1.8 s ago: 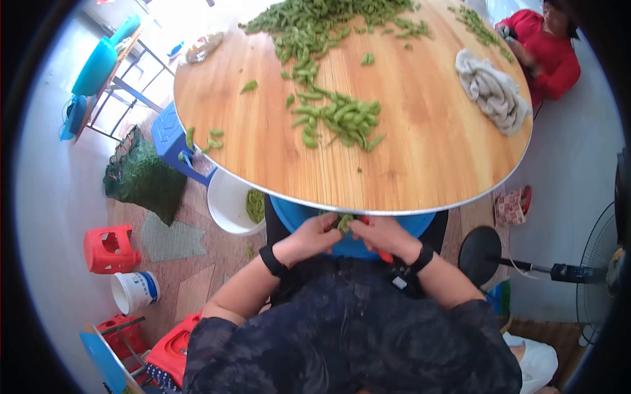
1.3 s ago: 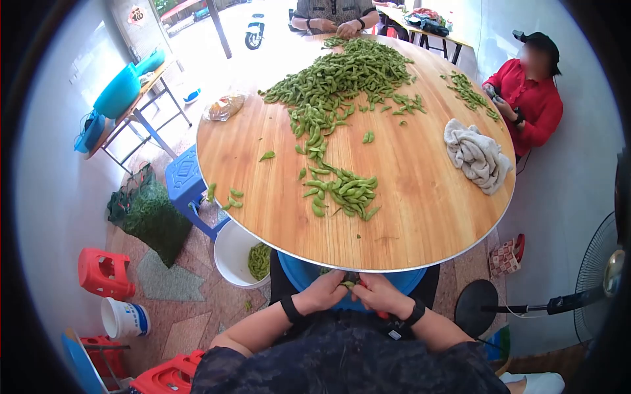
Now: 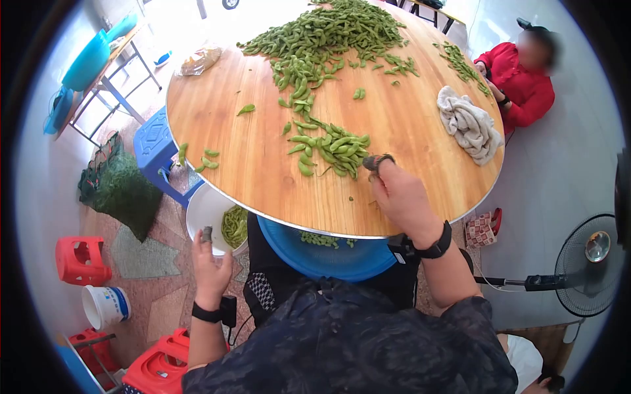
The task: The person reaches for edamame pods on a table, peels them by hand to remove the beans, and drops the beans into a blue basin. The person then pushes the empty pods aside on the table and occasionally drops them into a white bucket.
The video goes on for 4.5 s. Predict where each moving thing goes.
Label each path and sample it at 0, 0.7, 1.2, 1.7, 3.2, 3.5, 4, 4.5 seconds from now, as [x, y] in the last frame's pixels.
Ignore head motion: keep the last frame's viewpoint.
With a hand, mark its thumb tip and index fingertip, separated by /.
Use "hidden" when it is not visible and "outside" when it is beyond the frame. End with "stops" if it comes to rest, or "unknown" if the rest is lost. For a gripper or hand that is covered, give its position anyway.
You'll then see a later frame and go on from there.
small red-handled knife: hidden [359, 243] [354, 250] [351, 252] [363, 256] [367, 252] hidden hidden
green edamame pod: hidden [333, 245] [341, 250] [340, 252] [345, 255] [347, 258] hidden hidden
left hand: [228, 249]/[215, 229] [321, 247]/[329, 246] [334, 254]/[333, 250] [332, 256]/[325, 255] [339, 250]/[335, 251] [343, 255]/[333, 257] [249, 236]/[247, 237] [256, 241]/[257, 230]
right hand: [375, 182]/[376, 173] [351, 247]/[353, 244] [348, 255]/[351, 249] [348, 258]/[351, 253] [348, 261]/[363, 247] [353, 262]/[363, 248] [360, 251]/[366, 240] [336, 167]/[342, 159]

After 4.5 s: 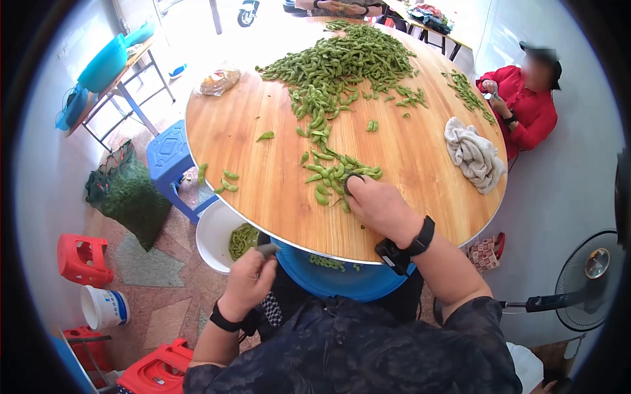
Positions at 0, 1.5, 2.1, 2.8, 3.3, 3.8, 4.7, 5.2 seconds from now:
green edamame pod: hidden [351, 268] [350, 279] [364, 272] hidden hidden hidden hidden
green edamame pod: [320, 197] [320, 197] [320, 197] [320, 197] [320, 197] [325, 207] [354, 259] [357, 267]
left hand: [273, 262]/[274, 252] [350, 275]/[340, 284] [345, 286]/[335, 286] [357, 274]/[352, 279] [248, 260]/[245, 251] [284, 259]/[293, 263] [350, 267]/[343, 275] [352, 275]/[347, 283]
right hand: [350, 197]/[356, 191] [365, 277]/[369, 273] [360, 283]/[359, 279] [369, 276]/[373, 268] [365, 265]/[370, 257] [341, 208]/[339, 204] [370, 266]/[371, 266] [368, 274]/[367, 271]

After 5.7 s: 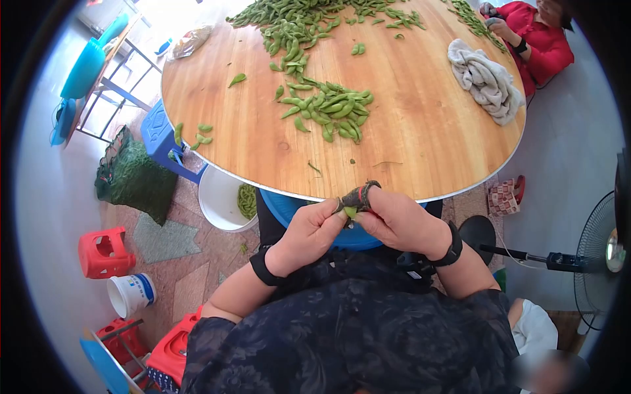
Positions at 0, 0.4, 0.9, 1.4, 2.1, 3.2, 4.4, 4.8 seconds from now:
small red-handled knife: [378, 196] [393, 183] [431, 156] [425, 177] [391, 124] [367, 216] hidden [361, 212]
green edamame pod: hidden hidden hidden hidden hidden [348, 214] [339, 209] [326, 213]
left hand: [344, 214]/[348, 225] [242, 207]/[243, 216] [379, 250]/[381, 213] [305, 201]/[279, 151] [257, 185]/[239, 161] [347, 227]/[334, 232] [338, 210]/[338, 218] [323, 219]/[320, 218]
right hand: [361, 219]/[360, 206] [389, 190]/[392, 178] [416, 157]/[410, 141] [412, 176]/[406, 165] [380, 126]/[380, 117] [367, 225]/[372, 214] [356, 216]/[352, 208] [351, 221]/[357, 209]

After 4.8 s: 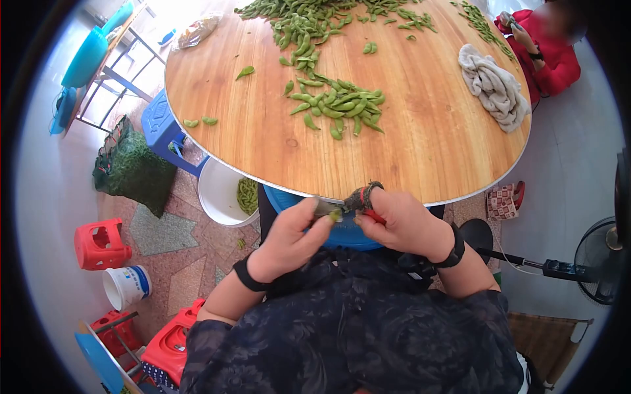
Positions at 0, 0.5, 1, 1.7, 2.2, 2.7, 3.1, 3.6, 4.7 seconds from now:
small red-handled knife: [371, 214] hidden hidden [384, 190] [387, 195] [377, 193] [376, 197] [382, 199] [404, 233]
green edamame pod: hidden hidden hidden hidden [360, 191] [357, 192] [355, 193] [362, 198] [371, 204]
left hand: [332, 219]/[329, 219] [300, 233]/[295, 228] [318, 245]/[308, 239] [338, 186]/[351, 184] [353, 199]/[354, 196] [347, 199]/[351, 201] [347, 202]/[345, 203] [346, 196]/[352, 207] [357, 206]/[355, 224]
right hand: [360, 222]/[367, 211] [385, 206]/[386, 188] [378, 130]/[383, 118] [365, 193]/[371, 172] [374, 198]/[376, 179] [372, 201]/[374, 199] [370, 204]/[370, 201] [372, 203]/[364, 198] [386, 198]/[385, 201]

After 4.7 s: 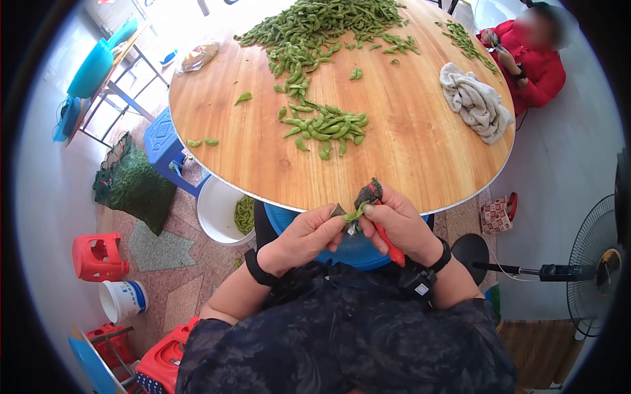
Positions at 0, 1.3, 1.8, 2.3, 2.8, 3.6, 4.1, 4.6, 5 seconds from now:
small red-handled knife: [385, 239] hidden hidden hidden [360, 224] [361, 227] [361, 229] [358, 223] [356, 217]
green edamame pod: [353, 215] [311, 216] hidden hidden hidden hidden hidden hidden hidden
green edamame pod: hidden hidden hidden hidden [345, 220] [342, 233] [324, 224] hidden hidden
left hand: [341, 216]/[340, 233] [310, 218]/[320, 224] [208, 219]/[207, 214] [327, 216]/[333, 236] [339, 228]/[338, 233] [335, 220]/[331, 236] [317, 229]/[313, 232] [221, 226]/[222, 228] [287, 202]/[309, 201]
right hand: [366, 208]/[366, 212] [338, 225]/[345, 215] [328, 157]/[330, 145] [344, 228]/[333, 202] [355, 230]/[357, 221] [353, 235]/[349, 228] [352, 240]/[359, 226] [297, 149]/[302, 139] [302, 208]/[304, 203]

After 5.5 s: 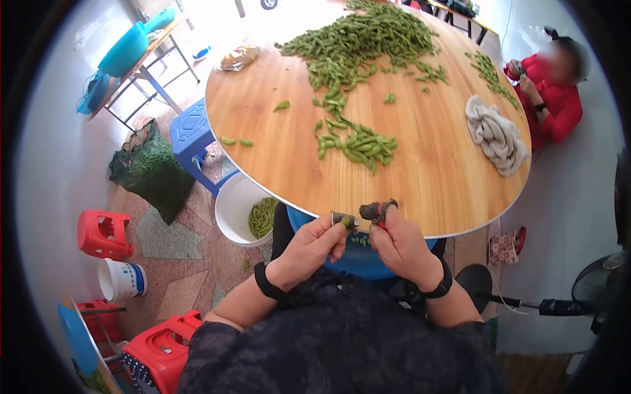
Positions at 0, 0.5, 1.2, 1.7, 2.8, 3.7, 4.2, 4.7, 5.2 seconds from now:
small red-handled knife: [379, 224] [376, 241] [390, 229] [401, 220] [382, 241] [382, 233] [379, 239] [389, 235] [399, 231]
green edamame pod: [345, 222] [361, 238] [375, 244] [298, 222] hidden hidden hidden hidden hidden
green edamame pod: hidden hidden hidden hidden [360, 223] [366, 231] [364, 237] [367, 240] [300, 220]
left hand: [342, 224]/[344, 239] [357, 244]/[348, 247] [372, 244]/[369, 253] [297, 227]/[301, 230] [361, 232]/[372, 223] [360, 239]/[360, 244] [360, 244]/[348, 249] [364, 233]/[362, 242] [297, 228]/[296, 228]
right hand: [376, 229]/[377, 221] [374, 244]/[372, 237] [380, 248]/[384, 242] [393, 224]/[400, 216] [370, 234]/[374, 213] [379, 239]/[381, 233] [377, 245]/[378, 234] [379, 241]/[376, 232] [391, 234]/[389, 221]

